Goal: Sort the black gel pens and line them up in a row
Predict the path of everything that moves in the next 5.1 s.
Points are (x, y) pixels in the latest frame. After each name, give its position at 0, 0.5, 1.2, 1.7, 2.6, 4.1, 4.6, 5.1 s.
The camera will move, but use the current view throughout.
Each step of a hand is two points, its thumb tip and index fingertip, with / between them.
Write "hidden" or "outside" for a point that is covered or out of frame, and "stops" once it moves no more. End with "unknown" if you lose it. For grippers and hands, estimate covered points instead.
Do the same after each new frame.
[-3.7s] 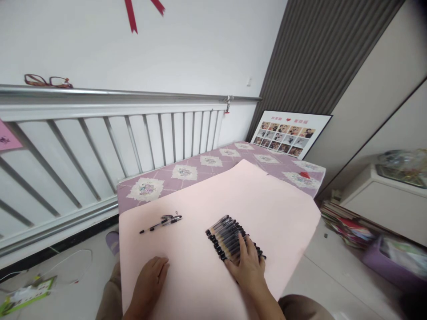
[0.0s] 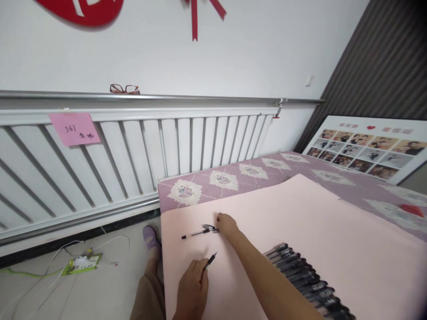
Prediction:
black gel pen: (208, 263) (216, 276) (214, 281) (214, 281) (214, 282) (217, 287) stops
left hand: (203, 270)/(209, 261) (210, 280)/(217, 269) (211, 281)/(216, 277) (210, 281)/(215, 279) (210, 283)/(215, 282) (215, 286)/(217, 285) stops
right hand: (215, 218)/(216, 215) (242, 268)/(242, 264) (241, 295)/(232, 290) (239, 285)/(235, 280) (227, 274)/(230, 276) (226, 286)/(230, 286) (227, 286)/(232, 293) (228, 287)/(231, 292)

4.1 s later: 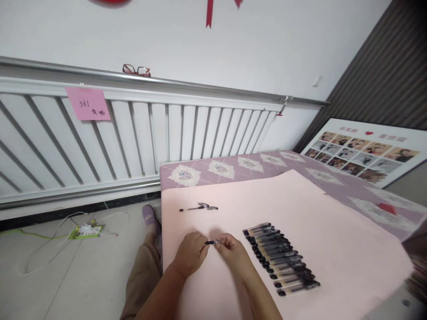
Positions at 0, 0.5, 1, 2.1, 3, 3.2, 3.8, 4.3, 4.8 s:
left hand: (206, 245)/(208, 244) (207, 245)/(208, 244) (209, 246)/(209, 244) (209, 246)/(209, 243) (207, 245)/(208, 244) (208, 244)/(208, 244) (207, 245)/(208, 244) (206, 243)/(208, 242) (203, 239)/(206, 235)
right hand: (215, 242)/(218, 244) (216, 244)/(219, 249) (217, 245)/(219, 249) (216, 246)/(214, 246) (225, 242)/(226, 255) (226, 244)/(226, 250) (224, 243)/(228, 253) (222, 240)/(225, 250) (217, 212)/(213, 206)

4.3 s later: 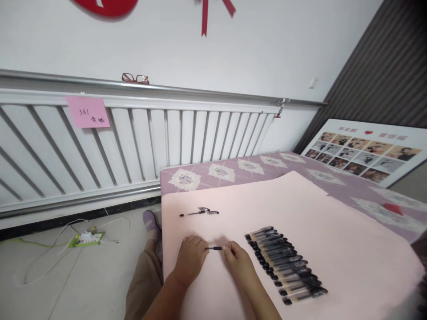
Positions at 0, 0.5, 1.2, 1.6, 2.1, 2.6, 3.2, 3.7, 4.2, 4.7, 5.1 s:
black gel pen: (212, 248) (206, 241) (206, 242) (209, 244) (211, 246) (210, 247) (211, 251) (269, 279) (312, 309) (310, 307) (311, 297)
clear pen cap with black clip: (213, 212) (212, 212) (222, 229) (231, 240) (221, 244) (217, 246) hidden hidden hidden hidden hidden
right hand: (223, 246)/(227, 256) (217, 217)/(213, 211) (224, 230)/(220, 232) (229, 241)/(226, 239) (221, 245)/(216, 243) (217, 247)/(211, 246) (212, 255)/(208, 253) (273, 273)/(265, 271) (312, 283)/(297, 275) (311, 282)/(298, 273) (265, 249)/(257, 244)

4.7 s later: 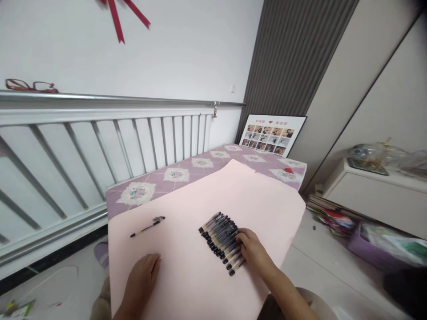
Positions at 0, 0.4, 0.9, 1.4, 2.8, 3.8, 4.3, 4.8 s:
black gel pen: (238, 266) (232, 260) stops
black gel pen: (145, 229) (145, 229) (145, 229) (145, 229) (154, 242) (164, 254) stops
left hand: (159, 260)/(161, 258) (158, 258)/(161, 256) (153, 254)/(159, 252) (153, 253)/(159, 251) (152, 254)/(160, 241) (159, 257)/(166, 252) (159, 256)/(166, 252) (162, 257)/(165, 256)
right hand: (245, 244)/(236, 241) (210, 233)/(204, 231) (161, 219)/(159, 221) (156, 220)/(157, 215) (168, 248)/(166, 251) (176, 249)/(174, 250) (173, 251)/(171, 251) (171, 254)/(171, 256)

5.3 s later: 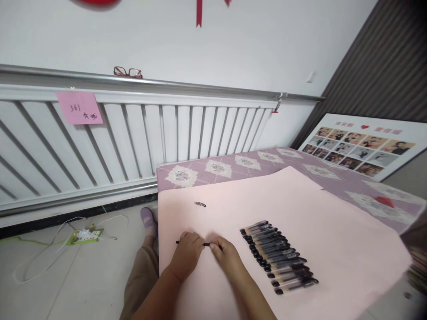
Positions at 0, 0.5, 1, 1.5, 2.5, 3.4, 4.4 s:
clear pen cap with black clip: (200, 204) (200, 204) (200, 204) (200, 204) (199, 206) (225, 241) (213, 242)
left hand: (202, 244)/(204, 246) (203, 244)/(205, 244) (204, 244)/(206, 244) (203, 244)/(205, 244) (200, 239)/(204, 237) stops
right hand: (212, 243)/(211, 250) (212, 242)/(212, 249) (212, 240)/(215, 252) (211, 241)/(213, 249) (202, 208)/(198, 206) (225, 241)/(219, 240) (214, 241)/(208, 241)

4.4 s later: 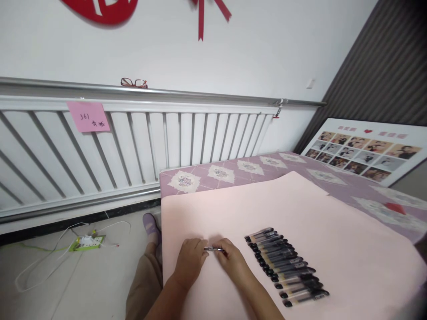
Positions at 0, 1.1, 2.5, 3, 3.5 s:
black gel pen: (207, 249) (209, 250) (272, 260) hidden hidden
bunch of black gel pens: (285, 265) (285, 265) (285, 265) (291, 277) (294, 270)
left hand: (205, 249)/(207, 243) (207, 250)/(207, 251) (260, 261)/(265, 262) (275, 256)/(266, 235) (292, 267)/(278, 241)

